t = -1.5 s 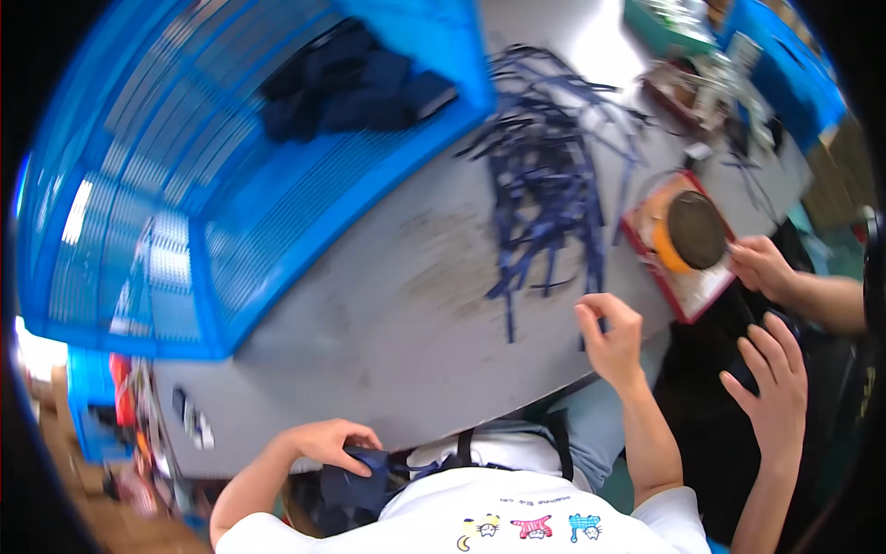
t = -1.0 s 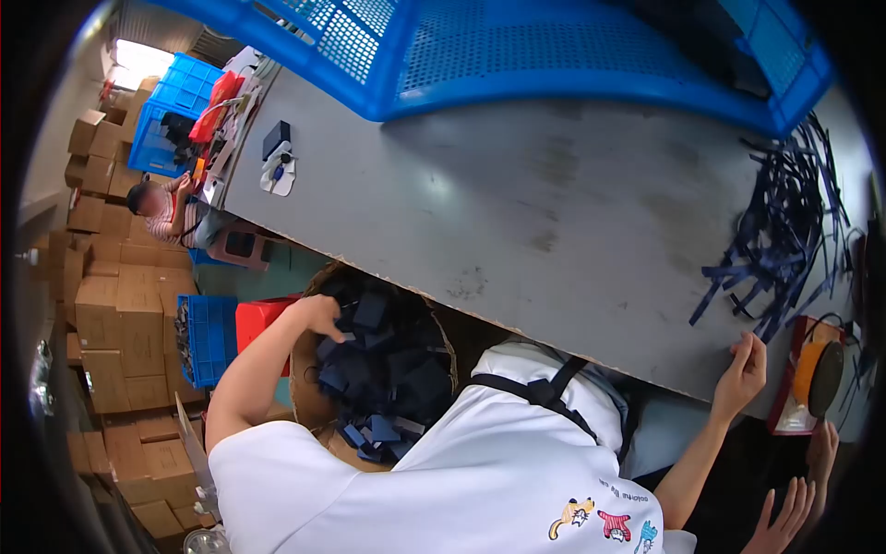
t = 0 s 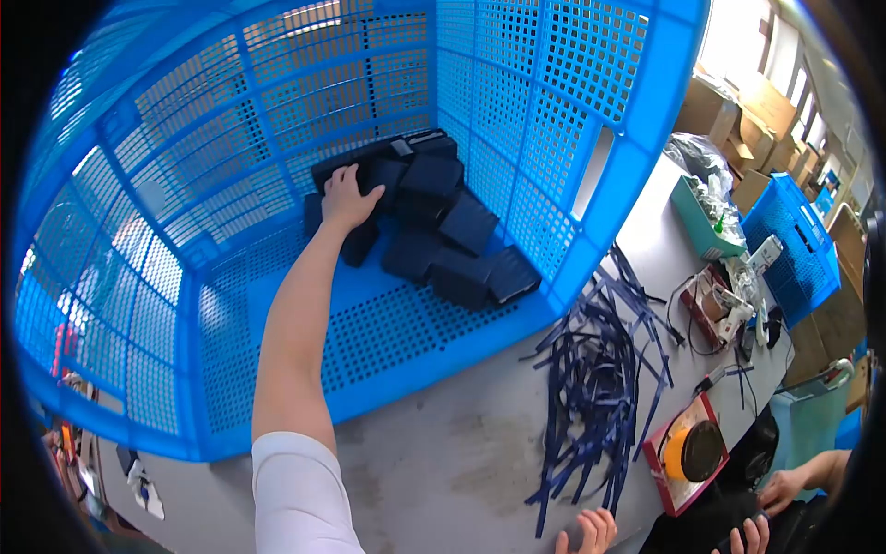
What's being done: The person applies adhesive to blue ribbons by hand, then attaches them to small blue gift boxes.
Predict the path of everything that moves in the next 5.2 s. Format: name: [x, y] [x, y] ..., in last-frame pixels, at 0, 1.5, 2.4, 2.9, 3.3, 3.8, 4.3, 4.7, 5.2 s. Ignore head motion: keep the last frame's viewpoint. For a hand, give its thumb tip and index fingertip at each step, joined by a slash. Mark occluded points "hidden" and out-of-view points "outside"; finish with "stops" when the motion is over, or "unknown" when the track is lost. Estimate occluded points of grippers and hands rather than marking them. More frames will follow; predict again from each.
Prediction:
small blue gift box: hidden [354, 237] [375, 247] [424, 368] outside outside outside outside outside
left hand: [384, 189]/[358, 164] [350, 226]/[338, 219] [364, 276]/[342, 258] [411, 320]/[430, 324] [508, 531]/[528, 517] outside/[542, 540] outside outside outside
right hand: [572, 532]/[588, 517] [570, 527]/[578, 514] [567, 531]/[575, 520] [548, 517]/[530, 504] outside/[576, 521] outside [607, 530]/[607, 526] [617, 543]/[620, 543] outside

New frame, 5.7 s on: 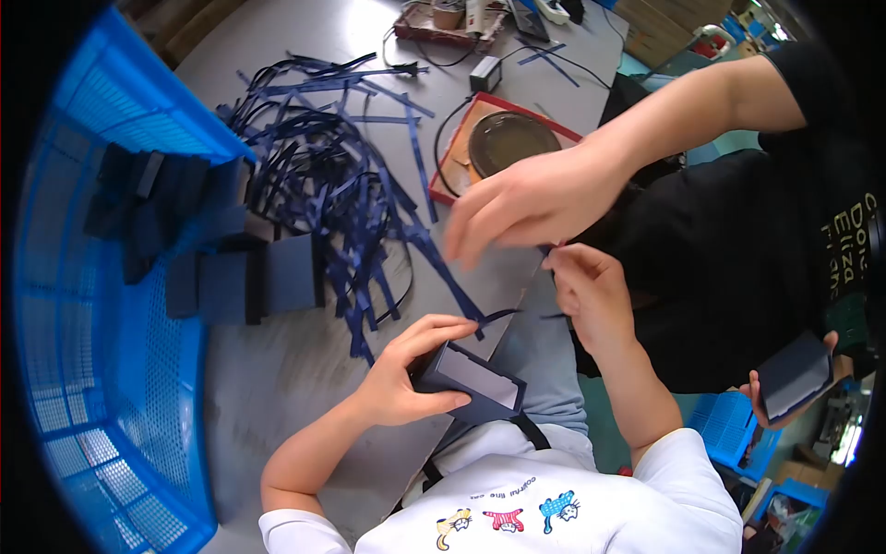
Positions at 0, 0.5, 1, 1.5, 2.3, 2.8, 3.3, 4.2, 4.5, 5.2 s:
small blue gift box: [469, 384] [498, 394] [497, 391] [494, 391] [443, 401] [435, 416] [438, 403] [396, 376] [447, 369] [501, 325]
navy ribbon strip: [551, 253] [580, 200] [564, 178] [565, 185] [548, 372] [538, 395] [523, 377] [528, 295] [570, 297] [565, 261]
left hand: [467, 400]/[477, 331] [474, 408]/[501, 366] [473, 405]/[500, 366] [473, 406]/[497, 358] [440, 409]/[441, 331] [435, 429]/[436, 348] [435, 409]/[434, 337] [395, 368]/[386, 321] [449, 366]/[446, 315] [508, 330]/[510, 281]
right hand: [555, 259]/[547, 268] [587, 188]/[586, 202] [567, 171]/[572, 186] [570, 177]/[574, 191] [522, 395]/[536, 386] [509, 419]/[529, 410] [512, 389]/[524, 373] [605, 244]/[587, 247] [594, 214]/[583, 227] [566, 172]/[568, 189]

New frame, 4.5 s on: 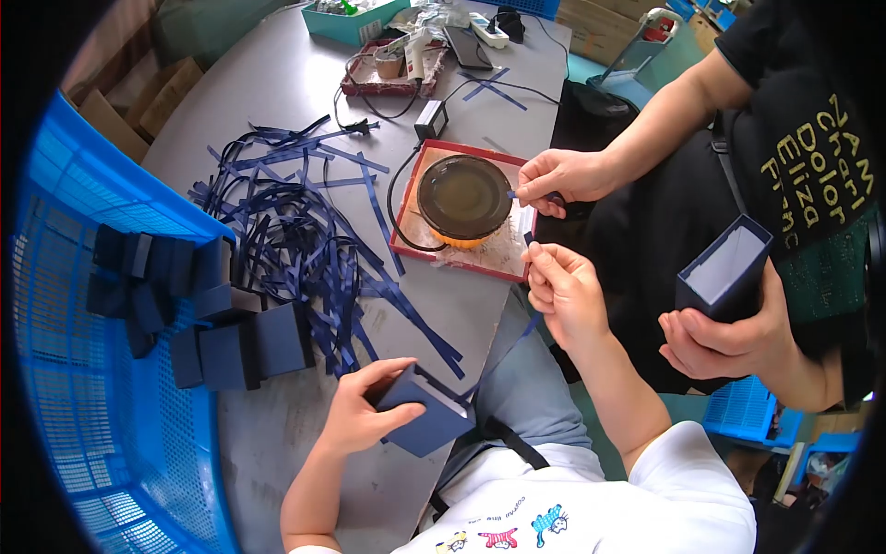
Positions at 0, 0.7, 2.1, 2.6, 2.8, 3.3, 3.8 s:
small blue gift box: [424, 411] [467, 366] [443, 462] [443, 448] [429, 418] [441, 481] [440, 506]
navy ribbon strip: [527, 330] [520, 295] [489, 412] [477, 390] [444, 322] [423, 451] [429, 515]
left hand: [425, 409]/[417, 363] [474, 369]/[471, 323] [445, 474]/[436, 415] [442, 449]/[426, 398] [423, 424]/[401, 376] [433, 492]/[450, 436] [447, 497]/[479, 473]
right hand: [539, 246]/[530, 260] [512, 207]/[517, 224] [470, 436]/[483, 427] [465, 400]/[467, 374] [496, 403]/[494, 378] [491, 481]/[496, 469] [465, 386]/[454, 382]

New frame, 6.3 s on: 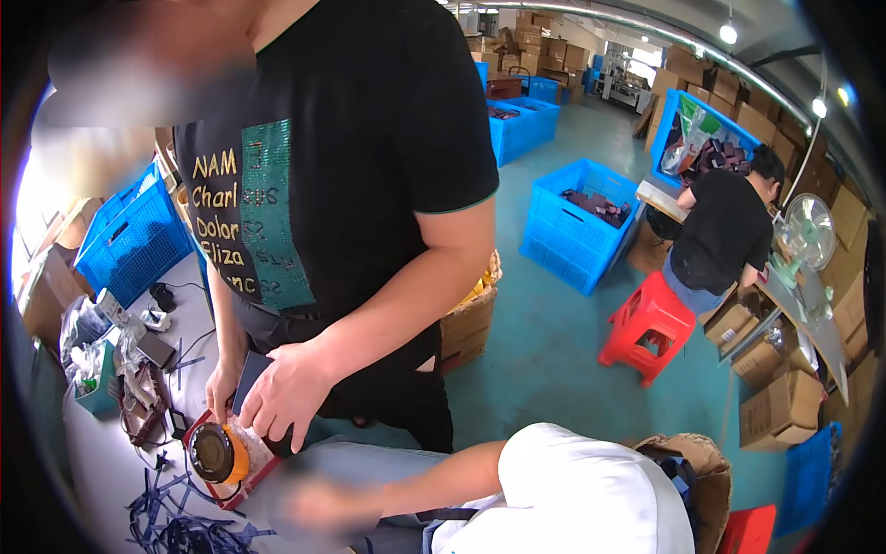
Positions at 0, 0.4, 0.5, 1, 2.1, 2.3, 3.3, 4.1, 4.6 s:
navy ribbon strip: hidden hidden hidden hidden hidden hidden hidden outside [267, 553]
navy ribbon strip: hidden hidden hidden [235, 475] [227, 456] [230, 475] outside [256, 544] [249, 514]

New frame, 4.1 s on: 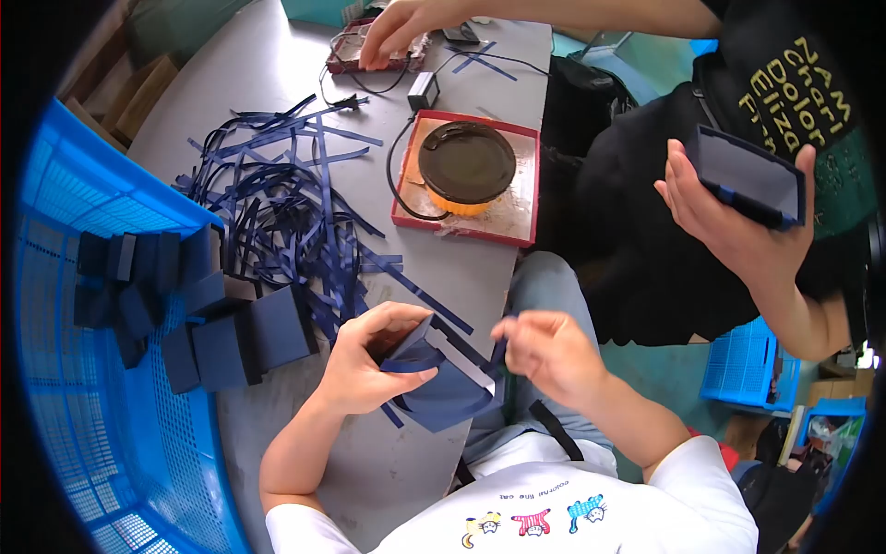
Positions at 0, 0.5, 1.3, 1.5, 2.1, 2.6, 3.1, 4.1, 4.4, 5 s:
small blue gift box: [438, 375] [423, 346] [488, 314] [486, 313] [476, 330] [475, 368] [473, 370] outside hidden hidden
small blue gift box: [224, 352] [224, 352] [224, 352] [224, 352] [224, 352] [224, 352] [224, 352] [224, 352] [224, 352] [237, 372]
navy ribbon strip: [407, 364] [400, 316] [483, 304] [481, 304] [453, 308] [451, 370] [452, 374] hidden hidden hidden
navy ribbon strip: [498, 352] [507, 299] [542, 246] [539, 246] [569, 277] [532, 309] [519, 316] hidden hidden hidden
left hand: [436, 369]/[432, 314] [428, 334]/[421, 301] [500, 311]/[493, 275] [498, 309]/[492, 274] [478, 322]/[478, 273] [476, 378]/[473, 316] [478, 382]/[474, 319] outside outside [253, 409]/[214, 388]
right hand: [519, 323]/[504, 338] [595, 201]/[579, 209] [524, 164]/[529, 178] [520, 165]/[526, 180] [539, 229]/[550, 241] [510, 331]/[521, 328] [501, 330]/[517, 318] [420, 372]/[426, 372] [420, 378]/[434, 377] [424, 370]/[447, 372]

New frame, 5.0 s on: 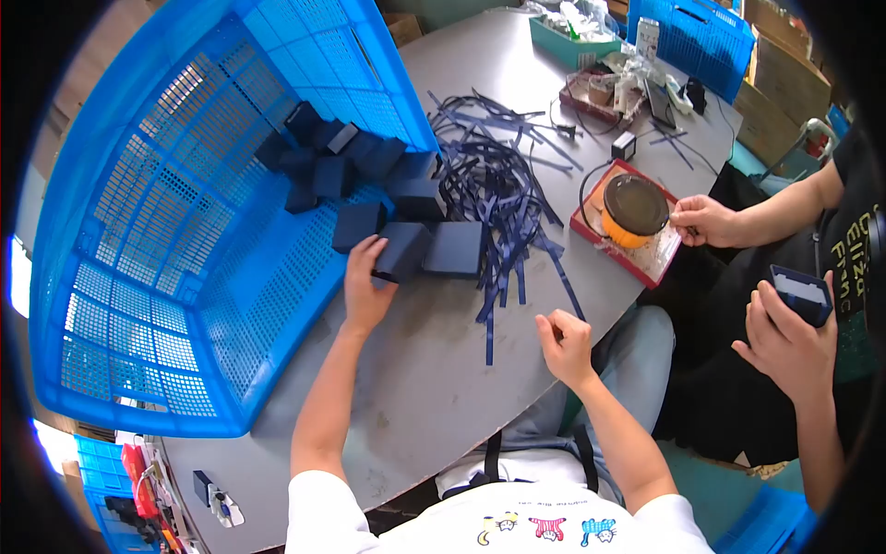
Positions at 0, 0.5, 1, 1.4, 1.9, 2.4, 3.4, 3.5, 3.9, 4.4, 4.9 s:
small blue gift box: [401, 251] [378, 317] [493, 390] [554, 374] [596, 317] [594, 324] [569, 313] [569, 314] [568, 315] [566, 303] [537, 313]
navy ribbon strip: [490, 331] [492, 329] [551, 362] [584, 315] [672, 238] [667, 225] [641, 310] [637, 312] [627, 317] [619, 289] [601, 302]
left hand: [397, 278]/[387, 241] [368, 337]/[344, 306] [489, 397]/[514, 332] [553, 379]/[584, 306] [587, 325]/[598, 289] [579, 327]/[596, 296] [569, 301]/[583, 268] [568, 305]/[583, 269] [566, 308]/[583, 272] [568, 289]/[578, 257] [542, 297]/[551, 270]
right hand: [545, 317]/[557, 331] [508, 347]/[497, 338] [562, 328]/[551, 311] [593, 316]/[584, 316] [680, 229]/[675, 243] [671, 218]/[673, 234] [621, 313]/[628, 323] [618, 315]/[625, 325] [614, 320]/[622, 327] [638, 292]/[641, 288] [632, 288]/[620, 292]

